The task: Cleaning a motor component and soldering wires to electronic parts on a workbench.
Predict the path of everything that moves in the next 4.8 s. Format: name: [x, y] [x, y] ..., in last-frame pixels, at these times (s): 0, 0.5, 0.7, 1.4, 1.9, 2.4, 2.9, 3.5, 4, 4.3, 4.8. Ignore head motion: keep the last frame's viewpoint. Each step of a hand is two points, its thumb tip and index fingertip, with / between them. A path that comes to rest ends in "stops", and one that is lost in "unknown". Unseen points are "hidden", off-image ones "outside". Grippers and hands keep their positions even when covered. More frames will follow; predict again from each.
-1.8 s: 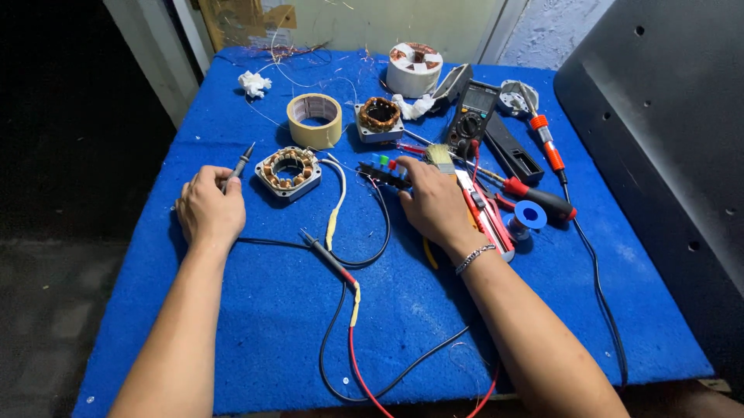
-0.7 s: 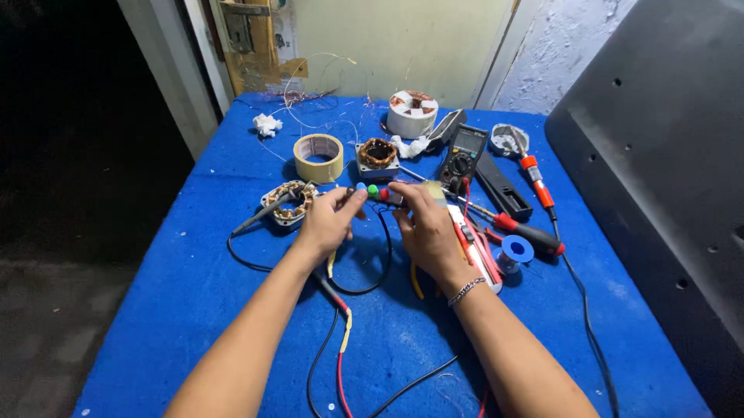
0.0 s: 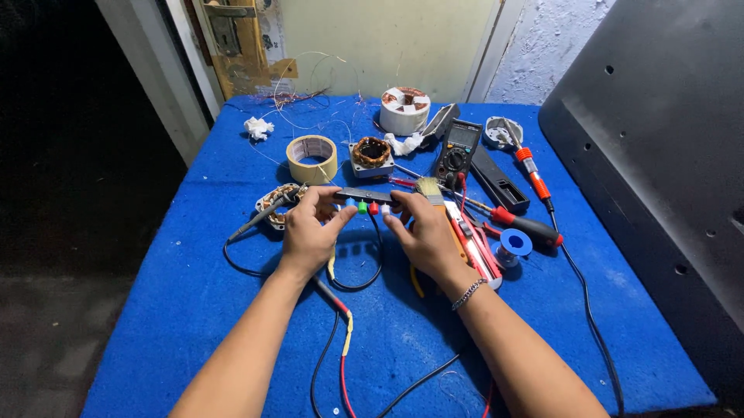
left hand: [356, 210]/[339, 193] [368, 217]/[341, 193] [368, 214]/[339, 190] [368, 211]/[341, 193] [372, 221]/[345, 195] [361, 215]/[339, 191] [367, 216]/[340, 191] [367, 210]/[340, 194] [362, 213]/[345, 192] [357, 212]/[345, 193] [363, 211]/[348, 197]

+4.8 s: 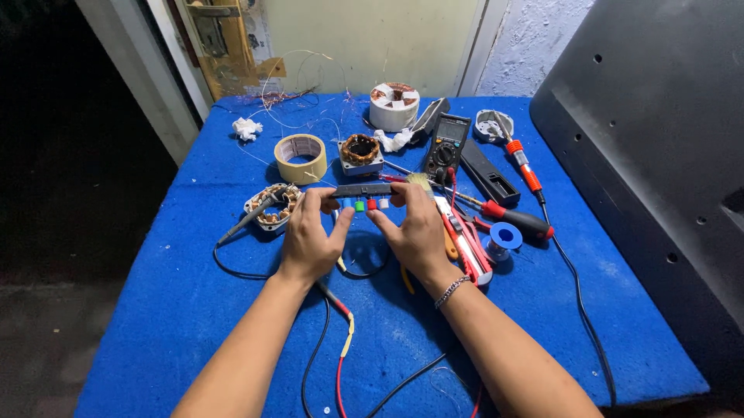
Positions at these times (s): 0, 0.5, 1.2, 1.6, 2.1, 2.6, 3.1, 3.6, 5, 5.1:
left hand: [351, 207]/[335, 194] [363, 217]/[335, 196] [356, 209]/[327, 198] [360, 217]/[331, 196] [357, 215]/[328, 195] [358, 212]/[330, 200] [364, 221]/[335, 198] [351, 212]/[334, 193] stops
right hand: [368, 211]/[390, 186] [368, 209]/[392, 187] [368, 210]/[380, 183] [375, 205]/[389, 187] [368, 209]/[383, 180] [366, 212]/[384, 185] [369, 208]/[391, 186] [373, 211]/[385, 182] [377, 208]/[390, 181] [381, 204]/[391, 180]

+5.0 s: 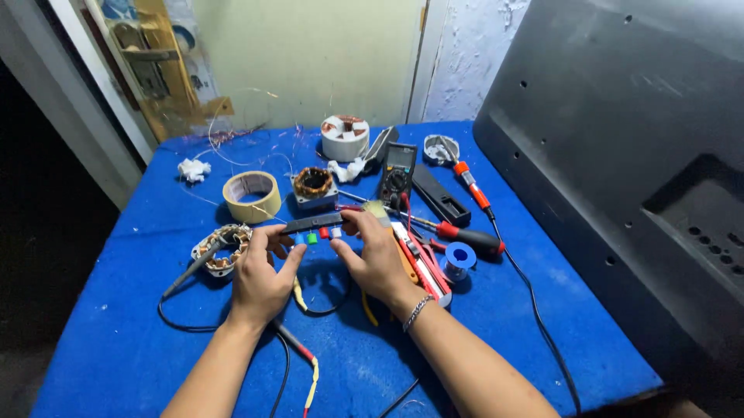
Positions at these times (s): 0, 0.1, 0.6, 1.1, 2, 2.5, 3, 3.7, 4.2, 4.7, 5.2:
paintbrush with orange handle: [381, 218] [381, 218] [381, 218] [381, 218] [381, 218] [381, 218] [381, 218] [381, 218] [370, 227] [329, 216] [321, 244]
left hand: [305, 245]/[285, 229] [304, 244]/[284, 229] [314, 247]/[278, 234] [308, 248]/[288, 232] [311, 250]/[278, 236] [296, 256]/[283, 223] [294, 247]/[283, 232] [297, 256]/[292, 239] [233, 250]/[225, 239] [272, 246]/[267, 229] [243, 230]/[236, 216]
right hand: [329, 241]/[339, 213] [332, 237]/[340, 212] [322, 250]/[336, 220] [327, 243]/[345, 218] [327, 247]/[337, 220] [328, 235]/[337, 221] [340, 238]/[345, 219] [361, 273]/[367, 253] [386, 255]/[388, 235] [363, 244]/[341, 233] [321, 248]/[321, 242]

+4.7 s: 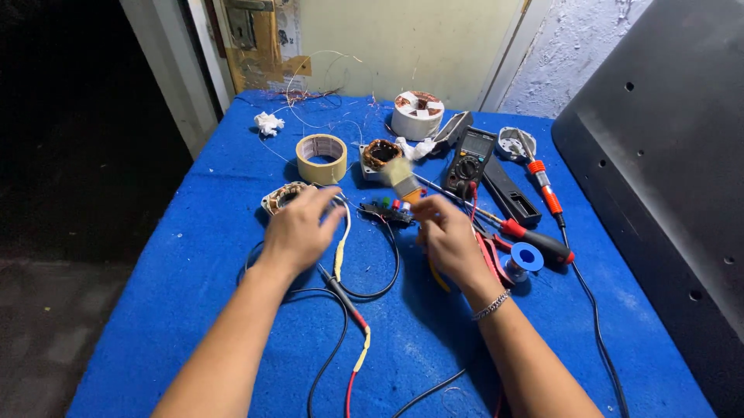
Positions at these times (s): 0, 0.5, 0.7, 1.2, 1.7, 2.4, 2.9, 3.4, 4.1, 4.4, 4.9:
paintbrush with orange handle: [408, 190] [395, 218] [398, 220] [412, 215] [401, 217] [400, 216] [403, 214] [423, 204] [413, 240] stops
black plastic housing with white knob: [452, 131] [452, 131] [452, 131] [452, 131] [452, 131] [452, 131] [452, 131] [452, 131] [453, 120] [458, 114] [449, 54]
left hand: [341, 210]/[338, 192] [313, 190]/[308, 175] [311, 202]/[296, 183] stops
right hand: [429, 226]/[409, 210] [391, 221]/[390, 215] [390, 221]/[386, 216] [405, 209]/[403, 210] [402, 211]/[397, 211] [396, 215]/[394, 212] [397, 214]/[395, 211] [411, 214]/[413, 198] [436, 138]/[441, 142] [432, 127]/[435, 132] [469, 57]/[472, 47]

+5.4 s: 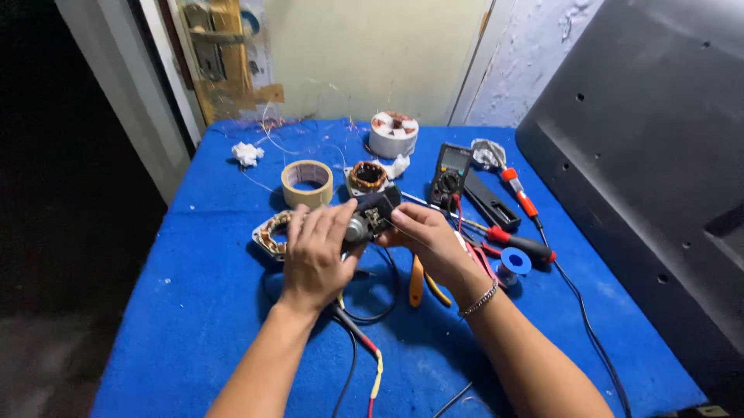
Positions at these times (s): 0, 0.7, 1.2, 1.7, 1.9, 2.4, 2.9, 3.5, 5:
yellow-handled pliers: [436, 288] [436, 288] [436, 288] [436, 288] [436, 288] [429, 276] [431, 193] [371, 231] [366, 243]
black plastic housing with white knob: [370, 218] [367, 240] [400, 256] stops
short thin black wire: hidden hidden [401, 221] [379, 238] [353, 228] [347, 228] [347, 231] [346, 221] [345, 236]
left hand: [363, 246]/[355, 200] [358, 266]/[344, 230] [378, 244]/[374, 218] [377, 238]/[384, 230] [340, 218]/[349, 211] [333, 227]/[344, 222] [338, 226]/[344, 222] [345, 225]/[345, 224] [334, 224]/[337, 228]
right hand: [393, 212]/[384, 220] [447, 194]/[442, 167] [397, 223]/[379, 232] [372, 254]/[373, 273] [428, 220]/[433, 216] [431, 263]/[445, 258] [430, 195]/[430, 220] [368, 244]/[375, 243] [359, 248]/[378, 262]

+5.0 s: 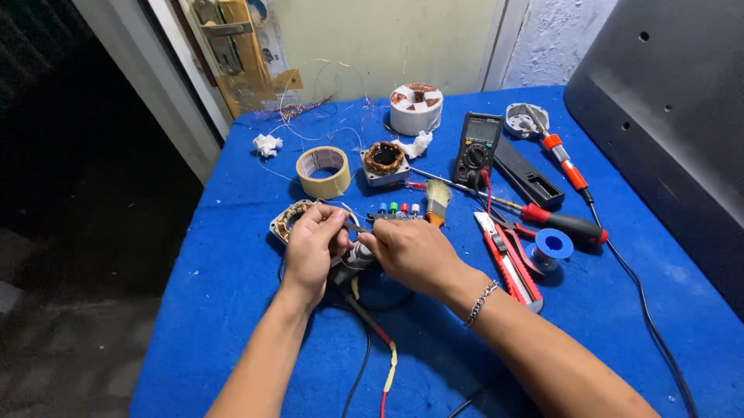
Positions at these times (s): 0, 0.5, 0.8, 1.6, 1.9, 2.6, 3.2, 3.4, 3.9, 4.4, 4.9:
yellow-handled pliers: [365, 231] [359, 230] [371, 218] [411, 178] [399, 195] [370, 222] [365, 236] [366, 234] [377, 214] [377, 214] [372, 212]
short thin black wire: [351, 224] [347, 221] [353, 209] [362, 210] [341, 209] [349, 212] hidden hidden hidden hidden hidden
left hand: [340, 212]/[345, 215] [337, 211]/[348, 213] [352, 217]/[352, 215] [356, 219]/[359, 219] [334, 214]/[338, 207] [342, 207]/[348, 213] [219, 183]/[226, 188] [151, 228]/[99, 258] [341, 223]/[353, 197] [335, 203]/[345, 201] [329, 203]/[340, 190]
right hand: [364, 236]/[387, 249] [368, 238]/[390, 247] [373, 228]/[394, 238] [412, 187]/[430, 206] [402, 200]/[424, 216] [378, 229]/[401, 234] [371, 244]/[377, 239] [377, 243]/[381, 238] [378, 229]/[390, 224] [374, 231]/[389, 228] [372, 220]/[392, 232]

